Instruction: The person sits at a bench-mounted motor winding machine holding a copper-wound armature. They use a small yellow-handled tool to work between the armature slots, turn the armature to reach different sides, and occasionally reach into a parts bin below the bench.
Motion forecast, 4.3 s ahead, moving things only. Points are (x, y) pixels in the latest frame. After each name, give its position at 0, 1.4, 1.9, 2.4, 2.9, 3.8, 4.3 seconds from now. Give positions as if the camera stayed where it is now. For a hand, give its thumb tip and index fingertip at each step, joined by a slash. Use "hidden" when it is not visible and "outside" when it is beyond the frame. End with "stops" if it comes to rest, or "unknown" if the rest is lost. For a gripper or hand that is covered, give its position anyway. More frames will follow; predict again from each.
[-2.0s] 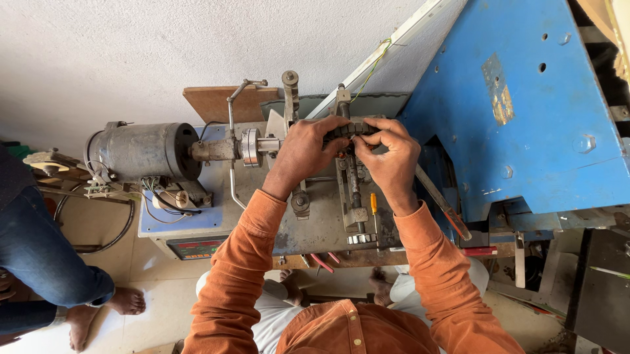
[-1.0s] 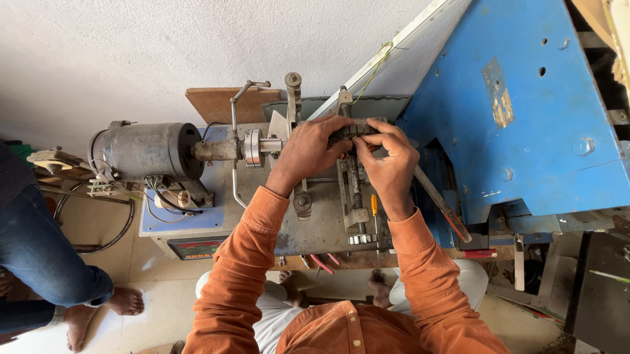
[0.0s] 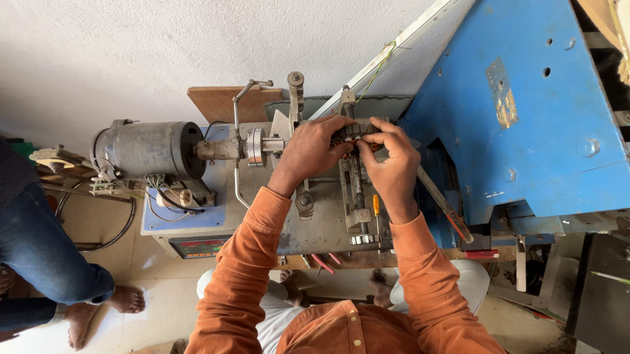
yellow-handled screwdriver: (377, 210) (440, 167) (385, 127) (382, 131) (399, 144) (401, 162) (394, 166)
right hand: (361, 142)/(367, 138) (415, 167)/(420, 166) (363, 128)/(372, 124) (361, 133)/(373, 126) (375, 139)/(383, 137) (380, 146)/(389, 147) (374, 147)/(385, 152)

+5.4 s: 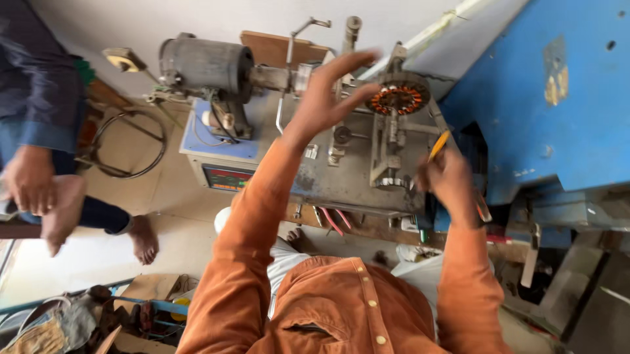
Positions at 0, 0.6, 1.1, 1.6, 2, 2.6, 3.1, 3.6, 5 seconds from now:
yellow-handled screwdriver: (436, 149) (420, 157) (407, 163) stops
small white insulation strip: hidden hidden hidden (361, 225) (369, 220) (386, 220) (424, 97) (412, 92) hidden
left hand: (368, 94)/(365, 66) (305, 154)/(305, 148) (303, 158)/(299, 150) (350, 220)/(351, 218) (365, 220)/(363, 220) (380, 217)/(380, 213) (393, 90)/(401, 65) (396, 90)/(397, 74) (392, 93)/(398, 72)
right hand: (424, 157)/(428, 162) (396, 186)/(402, 171) (399, 180)/(404, 175) (367, 234)/(376, 219) (371, 224)/(373, 221) (385, 221)/(385, 218) (427, 97)/(431, 93) (413, 93)/(418, 93) (403, 202)/(405, 201)

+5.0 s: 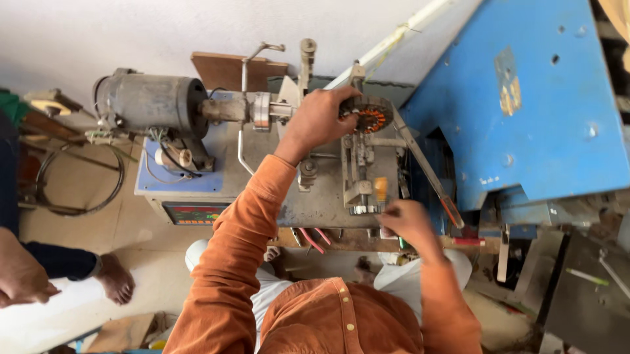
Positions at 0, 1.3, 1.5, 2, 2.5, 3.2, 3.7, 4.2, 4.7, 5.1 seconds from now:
yellow-handled screwdriver: (381, 193) (374, 93) (379, 93) (386, 96) (412, 81) (397, 187) (383, 187) stops
small white insulation strip: hidden hidden hidden hidden hidden (379, 185) (382, 182) (385, 179) (390, 117) (374, 112)
right hand: (377, 217)/(379, 214) (365, 102)/(372, 100) (367, 102)/(373, 99) (371, 106)/(375, 102) (388, 96)/(391, 95) (387, 206)/(392, 200) (379, 193)/(387, 191) (370, 185)/(379, 181) (389, 119)/(393, 112) (378, 113)/(383, 112)

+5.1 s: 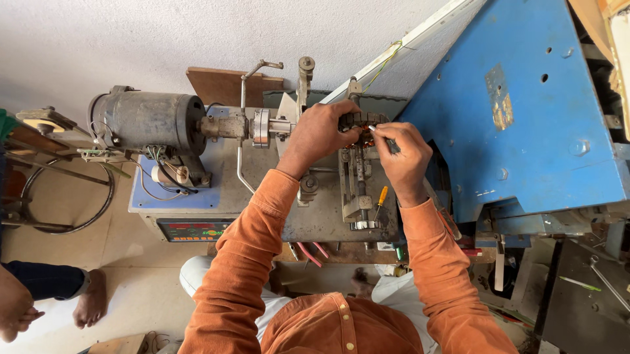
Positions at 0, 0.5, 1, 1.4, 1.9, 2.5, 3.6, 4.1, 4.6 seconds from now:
right hand: (375, 130)/(380, 129) (376, 132)/(377, 133) (372, 131)/(373, 127) (368, 131)/(370, 128) (369, 132)/(371, 131) (369, 133)/(369, 127) (369, 132)/(377, 111) stops

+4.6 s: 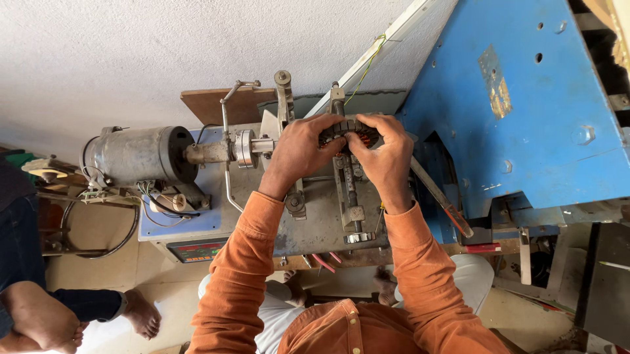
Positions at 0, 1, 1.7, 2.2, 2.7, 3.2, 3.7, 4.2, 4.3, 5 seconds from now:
yellow-handled screwdriver: (381, 211) (381, 211) (381, 211) (433, 155) (368, 127) (381, 138) (395, 137) (376, 166) (374, 170) (426, 177)
left hand: (341, 141)/(341, 118) (340, 135)/(341, 117) (333, 137)/(332, 115) (342, 140)/(341, 119) (341, 140)/(342, 120) (344, 140)/(339, 121) (343, 140)/(340, 120) (344, 140)/(342, 121) (344, 140)/(342, 121) (254, 201)/(253, 202)
right hand: (352, 134)/(360, 116) (351, 133)/(361, 113) (383, 205)/(400, 212) (415, 167)/(416, 167) (352, 129)/(360, 124) (361, 136)/(369, 134) (375, 132)/(383, 131) (360, 150)/(370, 151) (359, 154)/(368, 154) (412, 187)/(415, 187)

